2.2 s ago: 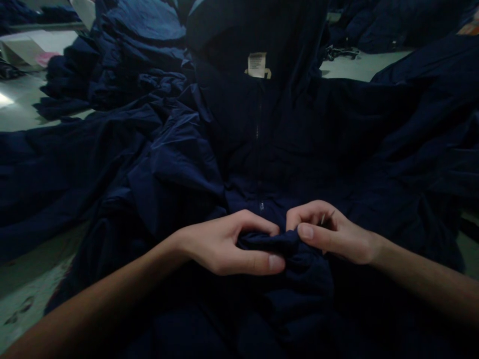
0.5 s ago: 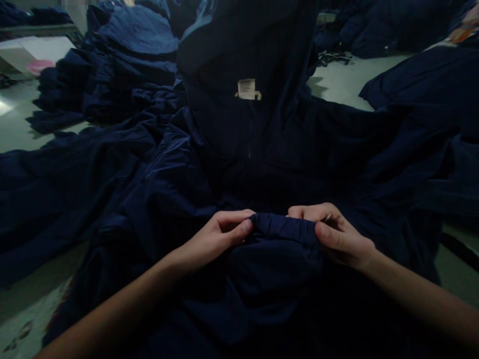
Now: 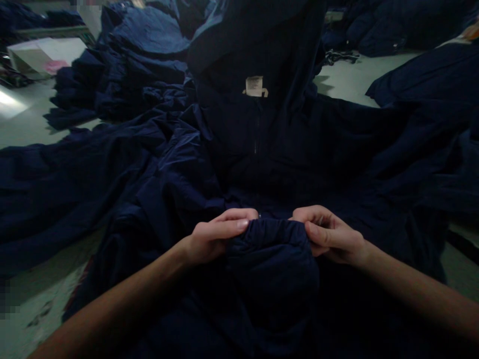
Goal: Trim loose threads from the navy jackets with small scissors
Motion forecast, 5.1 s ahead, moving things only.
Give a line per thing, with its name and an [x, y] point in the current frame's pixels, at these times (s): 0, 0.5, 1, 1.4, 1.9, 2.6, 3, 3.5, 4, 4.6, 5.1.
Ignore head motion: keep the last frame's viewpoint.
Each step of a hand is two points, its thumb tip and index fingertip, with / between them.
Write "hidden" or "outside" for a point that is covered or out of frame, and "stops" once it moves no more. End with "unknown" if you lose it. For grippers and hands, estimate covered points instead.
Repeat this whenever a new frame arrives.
navy hooded jacket: [258, 194] [260, 198] [260, 196] [259, 195] [258, 194] [262, 195] [261, 201] [260, 205] [262, 206] [260, 198] [264, 206]
small thread scissors: [326, 226] [318, 244] [321, 243] [316, 227] [331, 260] [320, 231] [322, 239] [339, 233] [351, 225] [355, 229] [375, 240]
right hand: [303, 229]/[301, 246] [293, 270]/[301, 267] [292, 263]/[300, 258] [286, 244]/[296, 209] [298, 245]/[293, 253] [289, 234]/[292, 229] [284, 245]/[295, 236] [309, 224]/[306, 225] [317, 216]/[316, 216] [325, 251]/[308, 201] [316, 233]/[322, 199]

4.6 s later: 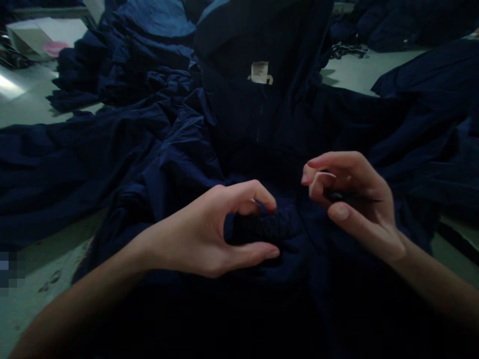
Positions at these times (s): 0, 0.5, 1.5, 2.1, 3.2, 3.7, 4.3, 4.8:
small thread scissors: [346, 197] [363, 205] [361, 203] [358, 193] [351, 220] [343, 209] [334, 199] [335, 221]
left hand: [280, 254]/[276, 222] [281, 209]/[260, 182] [292, 268]/[266, 251] [283, 251]/[258, 239] [296, 265]/[279, 233] [279, 276]/[263, 266] [291, 240]/[295, 237] [282, 226]/[287, 229]
right hand: [317, 218]/[305, 175] [311, 204]/[317, 171] [324, 206]/[318, 192] [327, 185]/[338, 182] [297, 228]/[301, 208] [307, 213]/[304, 192] [296, 212]/[298, 186] [288, 217]/[290, 224]

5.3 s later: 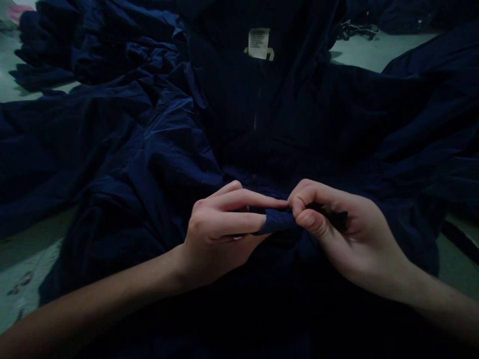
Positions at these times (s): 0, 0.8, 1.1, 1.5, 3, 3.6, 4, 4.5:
small thread scissors: [333, 215] [344, 188] [325, 192] [313, 176] [318, 183] [306, 215] [313, 196] [335, 190]
left hand: [279, 223]/[279, 237] [283, 225]/[289, 229] [289, 233]/[291, 224] [292, 238]/[286, 224] [291, 238]/[292, 237] [292, 246]/[297, 237] [294, 259]/[275, 234] [291, 258]/[270, 252]
right hand: [289, 210]/[298, 229] [332, 190]/[306, 165] [329, 201]/[308, 189] [300, 196]/[285, 158] [311, 202]/[308, 176] [277, 230]/[259, 211] [289, 221]/[298, 218] [308, 199]/[315, 216]

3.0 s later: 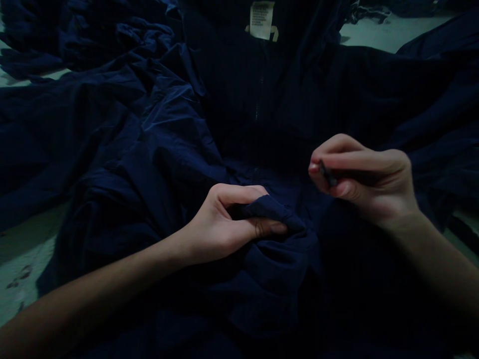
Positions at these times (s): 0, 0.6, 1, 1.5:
small thread scissors: [327, 175] [312, 209] [320, 189] [346, 181]
left hand: [295, 233]/[297, 231] [296, 241]/[301, 232] [299, 255]/[278, 229] [295, 254]/[273, 247]
right hand: [319, 195]/[317, 167] [281, 225]/[261, 204] [294, 215]/[303, 212] [316, 192]/[322, 210]

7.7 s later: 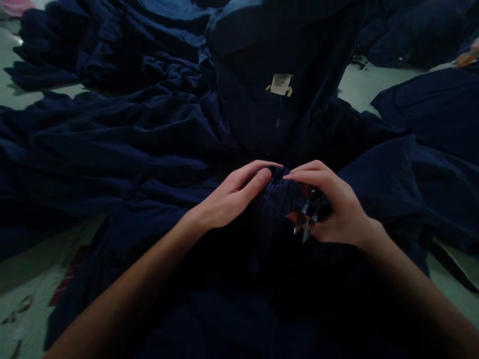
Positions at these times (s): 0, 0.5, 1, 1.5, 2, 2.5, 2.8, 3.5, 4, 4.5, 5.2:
navy hooded jacket: [269, 194] [270, 178] [266, 179] [273, 176] [271, 179] [263, 182] [265, 178] [269, 184] stops
small thread scissors: [309, 213] [314, 214] [313, 212] [339, 189] [331, 190] [310, 203] [329, 198] [339, 208] [320, 199] [323, 199] [331, 195]
left hand: [276, 174]/[285, 170] [286, 212]/[276, 188] [287, 211]/[281, 182] [278, 203]/[270, 195] [282, 205]/[277, 196] [288, 209]/[276, 209] [280, 235]/[274, 217] [268, 256]/[250, 239] [286, 224]/[293, 192] [285, 242]/[286, 204] [289, 215]/[277, 204]
right hand: [286, 213]/[283, 184] [306, 202]/[303, 188] [281, 202]/[284, 198] [313, 188]/[309, 191] [294, 194]/[296, 198] [282, 202]/[288, 207] [299, 197]/[302, 212] [302, 212]/[324, 232] [296, 196]/[289, 191] [290, 199]/[283, 181] [299, 194]/[290, 176]

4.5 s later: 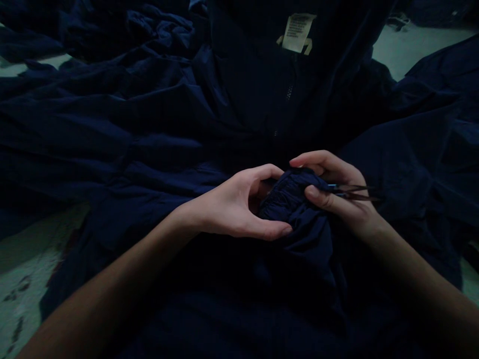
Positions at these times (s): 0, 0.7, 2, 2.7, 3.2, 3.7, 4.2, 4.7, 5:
navy hooded jacket: [275, 170] [278, 171] [281, 164] [280, 169] [284, 173] [283, 176] [285, 165] [287, 158] [289, 155]
small thread scissors: [347, 190] [358, 185] [392, 165] [356, 174] [377, 187] [390, 178] [377, 211] [372, 227] [391, 220]
left hand: [291, 240]/[295, 195] [299, 209]/[283, 194] [294, 192]/[283, 191] [269, 174]/[244, 172] [292, 183]/[278, 149] [289, 190]/[291, 165] [306, 198]/[300, 202] [310, 217]/[302, 209] [297, 204]/[286, 229]
right hand: [301, 188]/[292, 165] [313, 183]/[302, 159] [340, 166]/[326, 160] [300, 174]/[302, 168] [313, 168]/[307, 176] [320, 156]/[320, 165] [312, 214]/[315, 213] [307, 230]/[317, 234] [327, 221]/[333, 238]

